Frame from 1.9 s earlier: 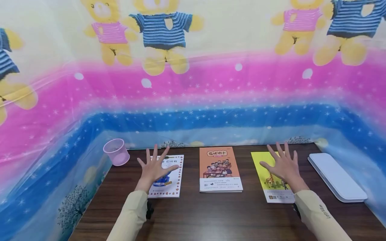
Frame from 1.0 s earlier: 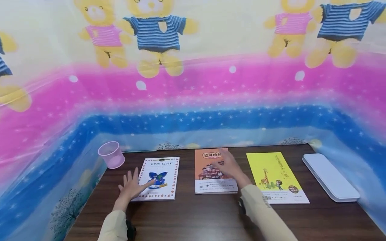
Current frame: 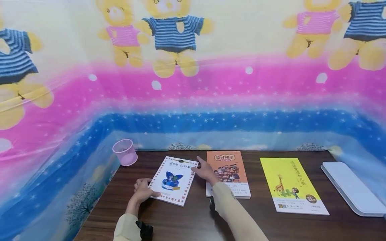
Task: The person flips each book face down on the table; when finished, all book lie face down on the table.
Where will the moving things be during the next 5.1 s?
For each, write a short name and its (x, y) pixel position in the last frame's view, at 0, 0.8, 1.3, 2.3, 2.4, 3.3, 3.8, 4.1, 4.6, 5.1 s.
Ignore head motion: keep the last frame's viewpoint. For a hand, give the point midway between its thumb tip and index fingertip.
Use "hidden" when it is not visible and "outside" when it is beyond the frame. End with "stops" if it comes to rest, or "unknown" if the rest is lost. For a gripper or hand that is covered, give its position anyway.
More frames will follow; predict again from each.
white book with blue butterfly: (173, 179) (172, 180) (168, 180) (165, 171) (166, 169) (164, 164) (164, 179) (165, 181) (166, 184) (166, 184)
left hand: (153, 183) (152, 190) (145, 179) (139, 167) (138, 166) (134, 165) (138, 185) (140, 186) (143, 189) (145, 191)
right hand: (191, 159) (192, 163) (192, 163) (190, 161) (190, 160) (187, 156) (184, 162) (184, 164) (182, 165) (181, 165)

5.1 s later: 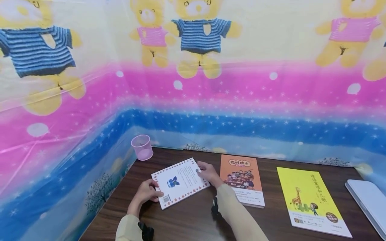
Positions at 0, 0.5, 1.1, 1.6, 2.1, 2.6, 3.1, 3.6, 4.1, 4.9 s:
left hand: (159, 187) (166, 179) (203, 178) (181, 171) (159, 170) (156, 172) (154, 176) (154, 179) (155, 182) (157, 188)
right hand: (194, 165) (207, 158) (241, 155) (227, 163) (209, 172) (203, 178) (203, 174) (203, 174) (200, 170) (195, 168)

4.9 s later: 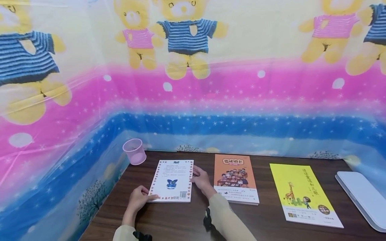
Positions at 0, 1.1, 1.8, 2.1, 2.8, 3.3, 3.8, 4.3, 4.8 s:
orange book: (235, 178) (235, 178) (235, 178) (235, 178) (231, 181) (227, 185) (227, 184) (226, 169) (226, 152)
left hand: (151, 192) (175, 174) (209, 186) (211, 189) (205, 188) (203, 186) (202, 187) (200, 175) (197, 161)
right hand: (189, 169) (223, 158) (243, 155) (243, 157) (243, 159) (241, 159) (242, 161) (244, 148) (246, 134)

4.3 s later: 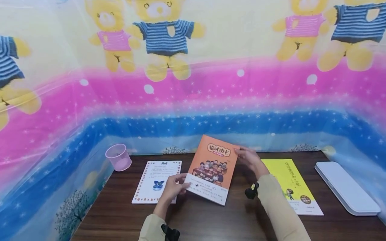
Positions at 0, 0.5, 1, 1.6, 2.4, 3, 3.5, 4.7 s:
orange book: (212, 168) (210, 152) (212, 157) (215, 174) (218, 173) (216, 177) (218, 179) (217, 181)
left hand: (187, 176) (183, 163) (185, 168) (185, 177) (189, 186) (192, 192) (188, 182) (188, 169)
right hand: (229, 146) (230, 133) (232, 135) (231, 153) (231, 150) (230, 155) (235, 155) (241, 173)

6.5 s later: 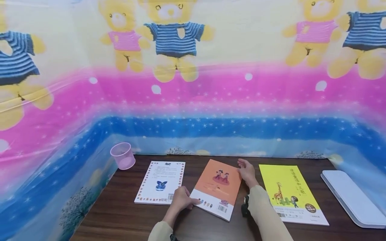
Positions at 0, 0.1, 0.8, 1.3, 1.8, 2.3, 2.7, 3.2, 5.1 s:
left hand: (191, 195) (192, 195) (193, 196) (196, 197) (196, 196) (197, 185) (225, 182) (257, 195) (268, 211)
right hand: (233, 162) (232, 161) (235, 164) (231, 165) (230, 165) (239, 164) (267, 162) (292, 166) (294, 165)

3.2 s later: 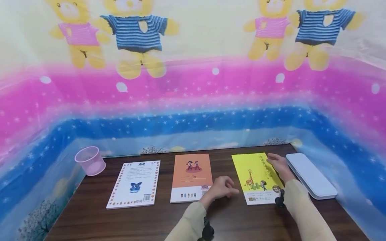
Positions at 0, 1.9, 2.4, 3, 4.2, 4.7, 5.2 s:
yellow book with giraffe: (259, 177) (258, 174) (256, 165) (251, 155) (252, 147) (251, 154) (247, 160)
left hand: (230, 185) (240, 198) (234, 186) (223, 169) (221, 161) (217, 166) (213, 168)
right hand: (261, 155) (262, 153) (262, 143) (261, 137) (269, 130) (264, 134) (264, 141)

